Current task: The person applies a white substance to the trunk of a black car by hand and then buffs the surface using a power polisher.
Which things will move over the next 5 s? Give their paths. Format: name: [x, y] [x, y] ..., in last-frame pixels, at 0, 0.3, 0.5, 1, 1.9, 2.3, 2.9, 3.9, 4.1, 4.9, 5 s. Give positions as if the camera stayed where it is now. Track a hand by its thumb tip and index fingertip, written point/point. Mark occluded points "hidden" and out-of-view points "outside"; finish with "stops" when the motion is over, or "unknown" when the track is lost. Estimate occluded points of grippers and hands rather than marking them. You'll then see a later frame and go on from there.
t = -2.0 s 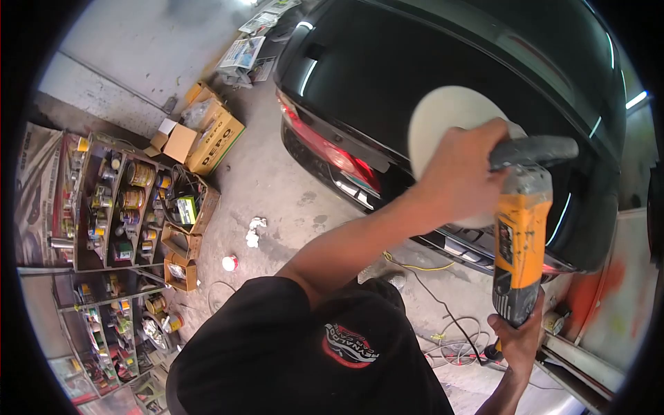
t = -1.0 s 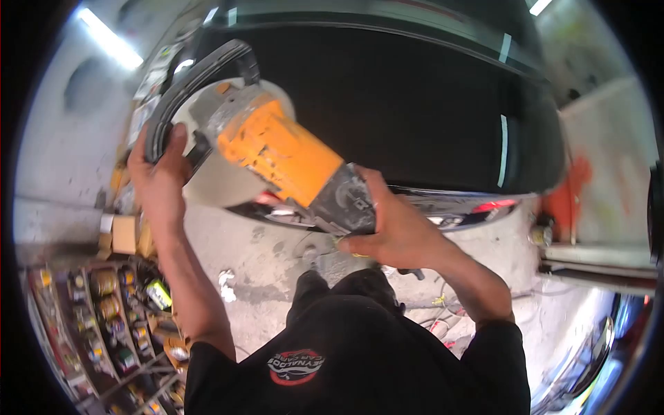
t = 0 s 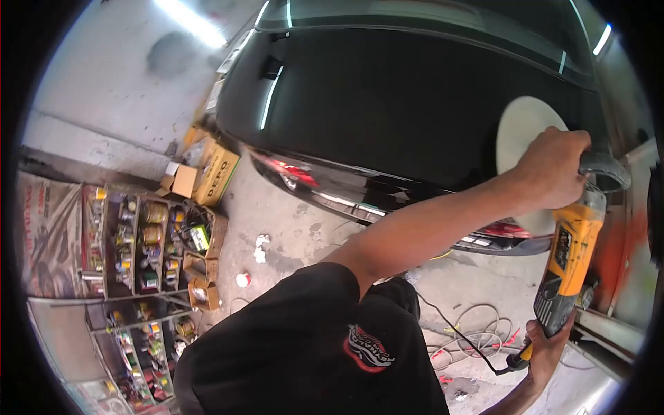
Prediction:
orange power polisher with white pad: [574, 230] [556, 200] [419, 155] [228, 142] [527, 248] [581, 271] [333, 142] [428, 112] [529, 150] [595, 168] [592, 166]
left hand: [580, 173]/[577, 160] [538, 134]/[526, 113] [351, 99]/[336, 88] [185, 128]/[186, 127] [527, 180]/[518, 151] [601, 212]/[602, 201] [286, 92]/[285, 84] [368, 43]/[366, 45] [485, 60]/[482, 59] [572, 89]/[567, 86] [566, 88]/[561, 84]
right hand: [528, 328]/[562, 300] [516, 331]/[566, 285] [440, 303]/[488, 236] [272, 221]/[300, 166] [480, 346]/[526, 308] [524, 349]/[556, 330] [358, 260]/[403, 204] [428, 238]/[477, 190] [507, 265]/[546, 225] [588, 274]/[612, 242] [589, 276]/[613, 242]

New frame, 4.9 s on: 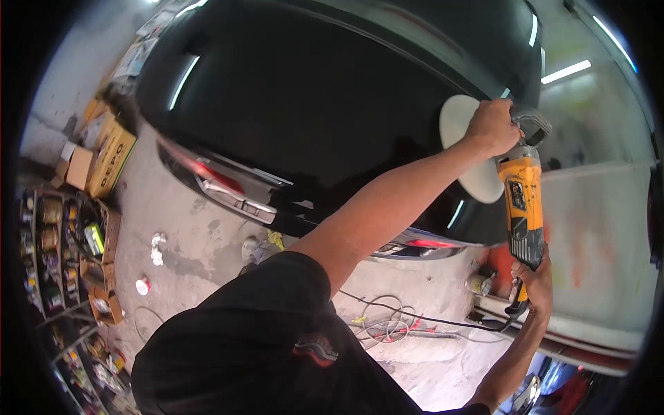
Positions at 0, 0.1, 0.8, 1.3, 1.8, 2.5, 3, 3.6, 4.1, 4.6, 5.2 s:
orange power polisher with white pad: [520, 184] [519, 183] [343, 48] [293, 40] [515, 210] [319, 239] [130, 332] [82, 303] [174, 120] [479, 222] [408, 101]
left hand: [515, 123]/[510, 119] [512, 122]/[506, 118] outside [222, 3]/[220, 7] [511, 169]/[501, 157] [121, 239]/[125, 229] unknown
right hand: [511, 261]/[529, 238] [513, 263]/[530, 238] [421, 184]/[437, 133] [417, 180]/[434, 113] [522, 297]/[547, 254] [487, 349]/[533, 248] outside/[529, 340] outside/[581, 315] [447, 301]/[484, 136] [512, 319]/[530, 268] [511, 247]/[520, 179]

